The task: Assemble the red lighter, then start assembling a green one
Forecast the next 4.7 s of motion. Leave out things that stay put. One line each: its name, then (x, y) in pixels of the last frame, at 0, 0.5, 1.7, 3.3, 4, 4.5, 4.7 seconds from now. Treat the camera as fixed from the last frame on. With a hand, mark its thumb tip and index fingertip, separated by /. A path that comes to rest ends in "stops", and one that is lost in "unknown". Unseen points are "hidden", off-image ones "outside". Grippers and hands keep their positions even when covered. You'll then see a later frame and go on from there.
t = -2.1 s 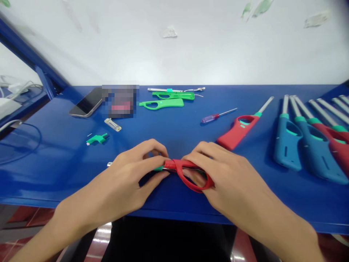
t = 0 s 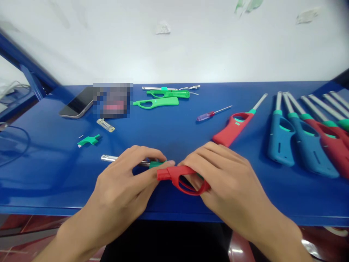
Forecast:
red lighter casing cover: (196, 180) (195, 180) (194, 202) (195, 204) outside (259, 160) (218, 175)
red lighter body with metal nozzle: (179, 166) (178, 166) (181, 173) (182, 177) (193, 178) stops
left hand: (151, 169)/(167, 173) (153, 170)/(169, 171) (158, 172)/(171, 166) (143, 181)/(171, 172) (147, 178)/(172, 168) (149, 176)/(173, 162) (155, 174)/(171, 160)
right hand: (198, 164)/(186, 176) (199, 163)/(188, 178) (196, 187)/(176, 172) (203, 190)/(176, 172) (297, 167)/(286, 139) (242, 176)/(244, 144) (212, 184)/(204, 161)

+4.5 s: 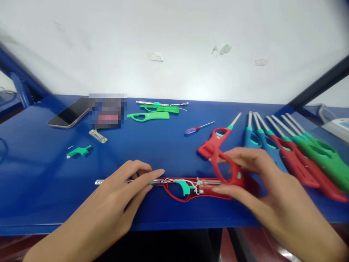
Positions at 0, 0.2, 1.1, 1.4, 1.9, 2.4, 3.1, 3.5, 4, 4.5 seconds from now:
red lighter casing cover: (231, 169) (201, 183) (231, 189) (233, 218) (225, 230) (220, 230) (233, 175) (192, 189) stops
left hand: (139, 187)/(163, 173) (146, 184)/(161, 170) (148, 185)/(157, 179) (149, 186)/(157, 178) (146, 186)/(160, 180) (146, 185)/(159, 181) (144, 184)/(159, 179) (150, 186)/(160, 169) (144, 186)/(161, 178) (143, 186)/(164, 178)
right hand: (219, 183)/(220, 156) (196, 192)/(190, 171) (216, 188)/(208, 179) (235, 208)/(201, 187) (237, 211)/(201, 188) (231, 205)/(199, 187) (221, 189)/(219, 168) (185, 202)/(183, 175) (180, 204)/(179, 175) (183, 201)/(180, 171)

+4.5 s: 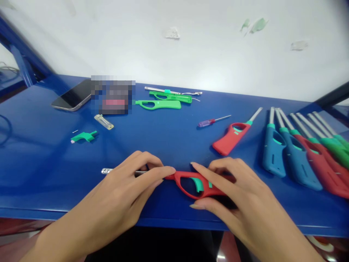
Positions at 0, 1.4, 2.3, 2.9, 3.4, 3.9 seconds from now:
left hand: (152, 179)/(176, 172) (148, 178)/(174, 172) (160, 181)/(176, 169) (174, 183)/(182, 181) (168, 181)/(187, 178) (163, 177)/(186, 177)
right hand: (196, 199)/(193, 166) (196, 196)/(193, 168) (199, 188)/(189, 170) (205, 195)/(202, 170) (213, 193)/(207, 182) (210, 197)/(206, 184)

